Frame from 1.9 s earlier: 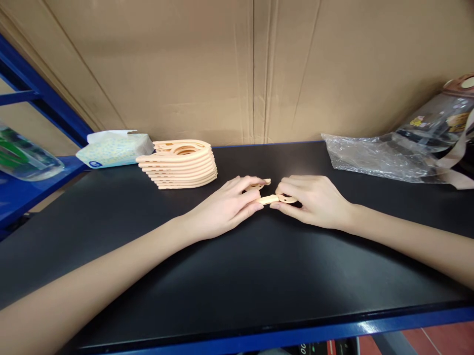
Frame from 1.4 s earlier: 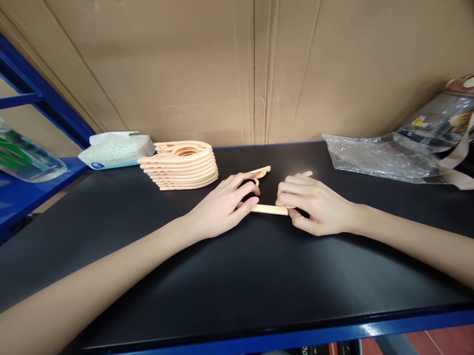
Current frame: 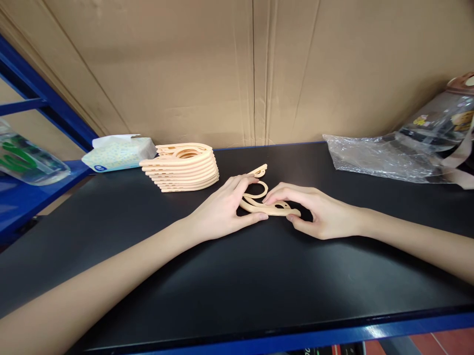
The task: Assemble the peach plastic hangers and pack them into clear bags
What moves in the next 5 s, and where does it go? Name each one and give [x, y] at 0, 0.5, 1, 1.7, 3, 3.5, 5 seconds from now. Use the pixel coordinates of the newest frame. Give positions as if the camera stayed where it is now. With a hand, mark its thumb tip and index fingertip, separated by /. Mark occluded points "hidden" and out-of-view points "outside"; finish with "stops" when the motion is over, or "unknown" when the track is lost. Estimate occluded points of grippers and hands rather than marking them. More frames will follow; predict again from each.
peach folding plastic hanger: [261, 197] [261, 196] [261, 196] [260, 193] [275, 198] [269, 201] [268, 194]
left hand: [267, 216]/[263, 182] [266, 216]/[263, 183] [265, 214]/[259, 181] [265, 212]/[263, 184] [254, 201]/[262, 196] [264, 216]/[266, 184] [265, 215]/[270, 175]
right hand: [293, 217]/[266, 208] [292, 211]/[270, 201] [285, 212]/[271, 205] [283, 197]/[275, 190] [272, 207]/[280, 182] [287, 217]/[276, 205] [284, 185]/[291, 196]

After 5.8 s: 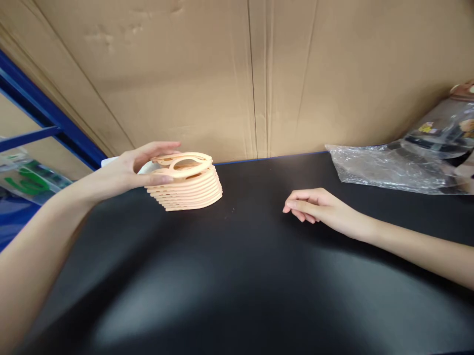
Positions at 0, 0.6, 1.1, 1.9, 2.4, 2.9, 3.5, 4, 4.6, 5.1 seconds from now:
clear plastic bag: [385, 168] [385, 168] [385, 168] [385, 168] [385, 168] [386, 167] [370, 166] [295, 202] [308, 218] [300, 226]
left hand: [178, 175]/[179, 146] [178, 180]/[180, 150] [179, 182]/[183, 152] [264, 239]/[270, 210] [268, 232]/[269, 204] unknown
right hand: [289, 202]/[288, 216] [288, 205]/[288, 218] [288, 207]/[287, 220] [287, 210]/[286, 221] [285, 218]/[286, 225] [340, 168]/[353, 163] [344, 170]/[346, 175] [294, 252]/[294, 251] [304, 301]/[289, 284] [300, 214]/[300, 215]

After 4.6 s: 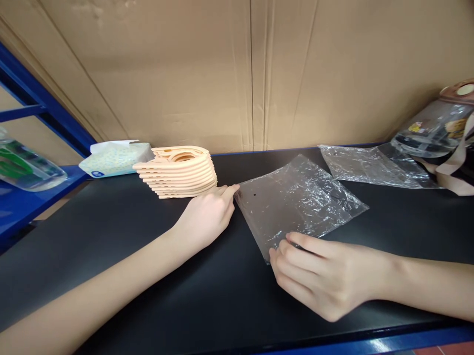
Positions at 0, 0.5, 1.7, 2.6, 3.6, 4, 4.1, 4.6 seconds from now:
peach folding plastic hanger: [174, 157] [174, 157] [174, 157] [174, 157] [176, 157] [176, 156] [175, 152] [252, 194]
clear plastic bag: [298, 205] [290, 213] [292, 234] [285, 233] [288, 238] [282, 226] [281, 226] [265, 238]
left hand: [231, 199]/[239, 187] [258, 245]/[241, 192] [234, 274]/[232, 196] [222, 272]/[229, 196] [171, 169]/[170, 141] [170, 169]/[163, 134] [171, 168]/[162, 130] [254, 221]/[241, 163]
right hand: [289, 279]/[277, 266] [290, 202]/[290, 204] [290, 235]/[263, 208] [325, 240]/[283, 200] [323, 226]/[320, 224] [319, 229]/[322, 223] [318, 227]/[323, 225] [302, 189]/[305, 199]

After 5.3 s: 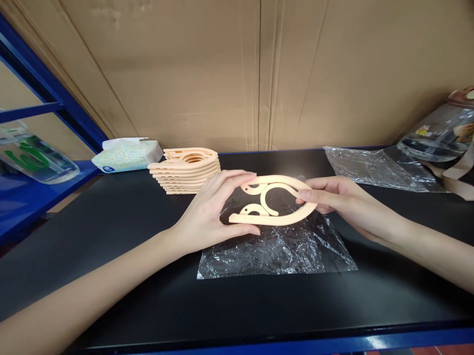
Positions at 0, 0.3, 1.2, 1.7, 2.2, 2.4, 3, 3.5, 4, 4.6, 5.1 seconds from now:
peach folding plastic hanger: [273, 200] [272, 199] [332, 171] [310, 198] [278, 204] [278, 205] [255, 201] [254, 202] [249, 202] stops
left hand: [261, 233]/[261, 179] [260, 225]/[259, 177] [251, 215]/[253, 179] [251, 217]/[250, 184] [255, 223]/[250, 184] [255, 223]/[250, 185] [255, 224]/[252, 184] [252, 215]/[252, 184] [252, 216]/[252, 185] [254, 216]/[255, 184] [248, 220]/[251, 181]
right hand: [296, 194]/[296, 208] [295, 199]/[289, 200] [338, 179]/[326, 148] [323, 214]/[304, 177] [292, 223]/[281, 186] [300, 219]/[283, 184] [285, 204]/[279, 189] [290, 199]/[282, 193] [290, 205]/[279, 198] stops

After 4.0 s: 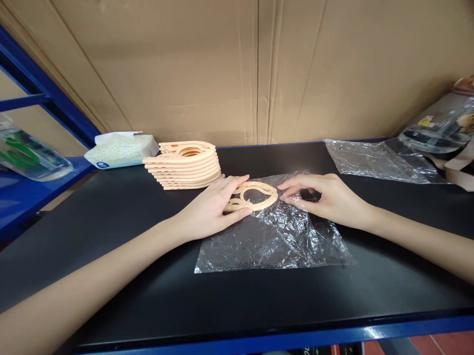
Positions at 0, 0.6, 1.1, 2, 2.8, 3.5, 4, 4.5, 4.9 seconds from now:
peach folding plastic hanger: [181, 151] [181, 151] [181, 151] [181, 151] [181, 151] [182, 150] [180, 147] [246, 193] [261, 202]
left hand: [252, 210]/[251, 179] [253, 211]/[254, 178] [247, 214]/[249, 175] [247, 214]/[250, 178] [189, 157]/[175, 112] [190, 164]/[185, 132] [192, 164]/[184, 130] [263, 229]/[250, 169] [267, 236]/[261, 173]
right hand: [290, 198]/[278, 191] [289, 199]/[278, 189] [290, 199]/[280, 190] [287, 207]/[276, 192] [294, 190]/[285, 180] [294, 191]/[285, 181] [295, 191]/[285, 181] [293, 192]/[291, 206] [291, 200]/[296, 213]

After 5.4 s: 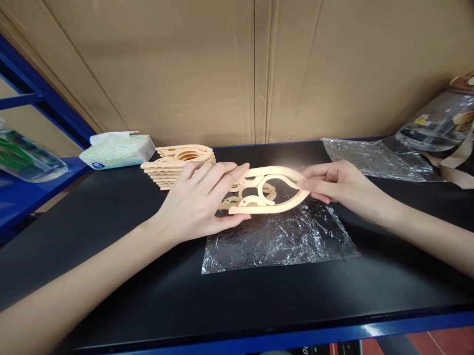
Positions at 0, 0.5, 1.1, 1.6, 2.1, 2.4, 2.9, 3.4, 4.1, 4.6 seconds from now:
peach folding plastic hanger: [267, 190] [269, 195] [270, 195] [292, 188] [343, 185] [328, 196] [323, 210] [289, 223] [256, 229] [251, 230]
left hand: [246, 210]/[250, 168] [248, 214]/[252, 169] [249, 215]/[251, 172] [256, 227]/[251, 166] [216, 262]/[246, 197] [210, 263]/[248, 199] [212, 262]/[249, 199] [219, 268]/[245, 187] [225, 267]/[244, 184] [227, 265]/[244, 183]
right hand: [295, 183]/[300, 197] [294, 189]/[301, 200] [291, 206]/[284, 167] [301, 209]/[289, 156] [352, 194]/[328, 151] [340, 204]/[311, 162] [339, 220]/[301, 171] [317, 238]/[281, 181] [293, 235]/[269, 189] [290, 236]/[270, 182]

